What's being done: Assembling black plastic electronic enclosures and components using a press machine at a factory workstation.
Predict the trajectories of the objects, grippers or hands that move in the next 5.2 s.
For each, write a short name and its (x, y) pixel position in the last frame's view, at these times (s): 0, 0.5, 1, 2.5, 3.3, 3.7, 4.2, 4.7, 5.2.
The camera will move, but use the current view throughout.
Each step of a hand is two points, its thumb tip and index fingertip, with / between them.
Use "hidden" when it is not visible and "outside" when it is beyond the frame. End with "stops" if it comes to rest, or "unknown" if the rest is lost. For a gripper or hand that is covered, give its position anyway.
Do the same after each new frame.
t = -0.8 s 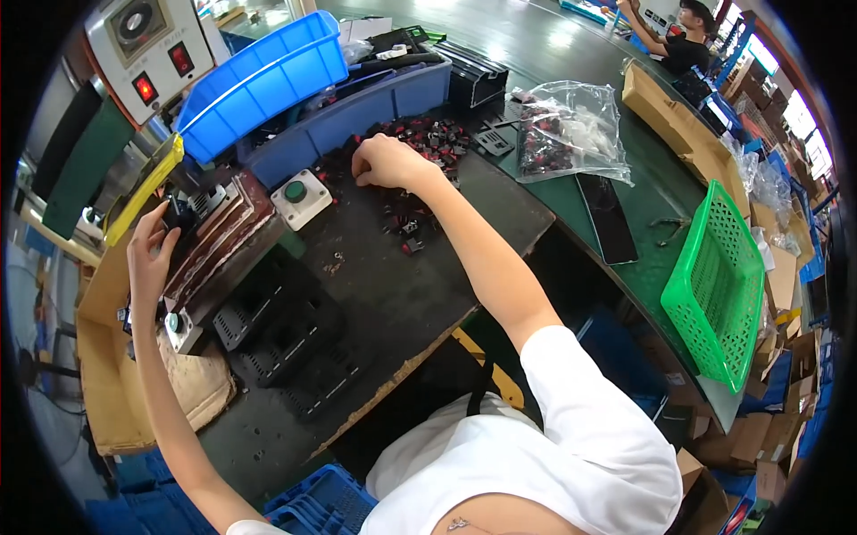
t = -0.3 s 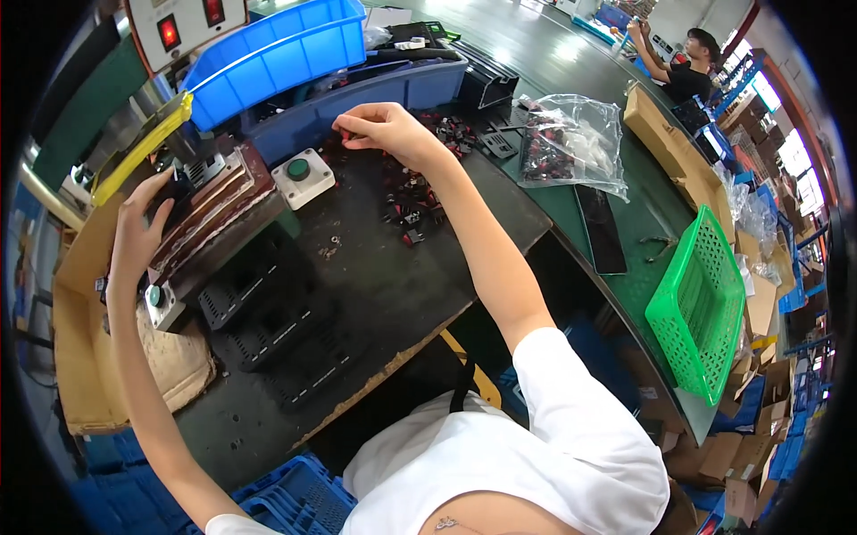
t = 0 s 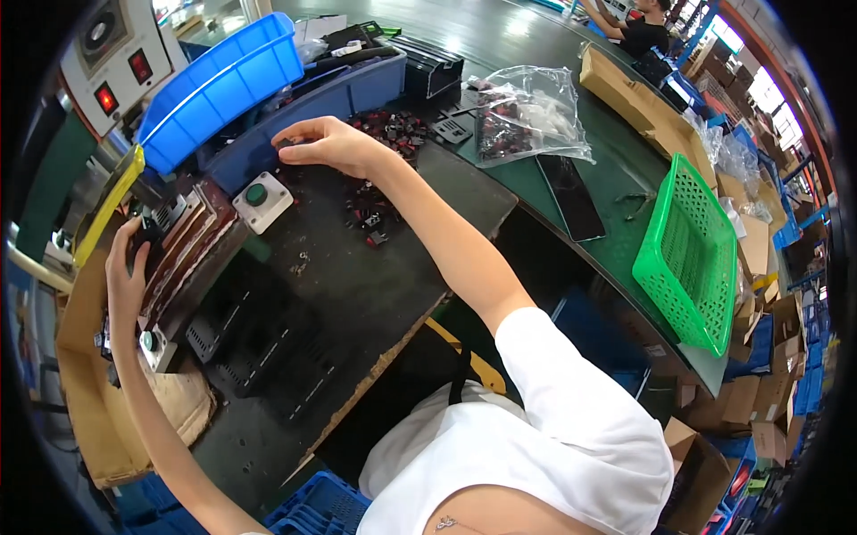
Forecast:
red and black rocker switch: (283, 144) (279, 158) (282, 164) (199, 173) (194, 177) (191, 179) (191, 179) hidden hidden
left hand: (140, 243)/(134, 219) (138, 234)/(138, 219) (153, 234)/(149, 212) (163, 338)/(156, 331) (165, 337)/(157, 330) (162, 336)/(151, 322) (157, 329)/(153, 322) (160, 321)/(159, 318) (174, 310)/(163, 302)
right hand: (280, 153)/(273, 143) (278, 169)/(272, 156) (285, 170)/(282, 158) (205, 189)/(199, 181) (191, 179)/(188, 171) (262, 165)/(256, 164) (262, 164)/(264, 165) (263, 160)/(265, 159) (269, 146)/(272, 144)

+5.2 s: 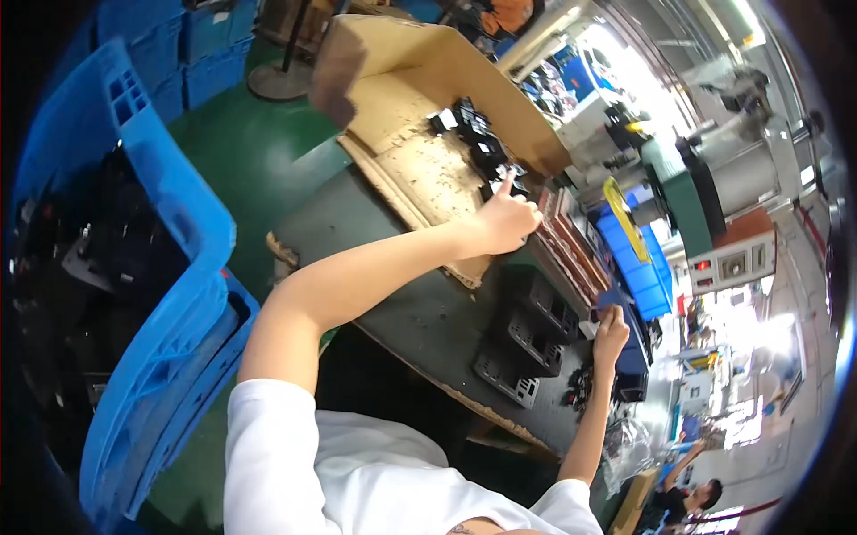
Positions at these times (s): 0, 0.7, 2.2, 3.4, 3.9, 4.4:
black plastic faceplate with vents: hidden (588, 239) (563, 272) (562, 288) (570, 283) (548, 288)
left hand: (517, 232)/(523, 221) (524, 232)/(530, 222) (538, 266)/(535, 264) (536, 267)/(550, 242) (557, 240)/(563, 239) (531, 301)/(525, 298)
right hand: (612, 310)/(609, 308) (589, 251)/(603, 235) (553, 294)/(585, 269) (591, 315)/(590, 314) (586, 308)/(581, 316) (586, 310)/(579, 315)

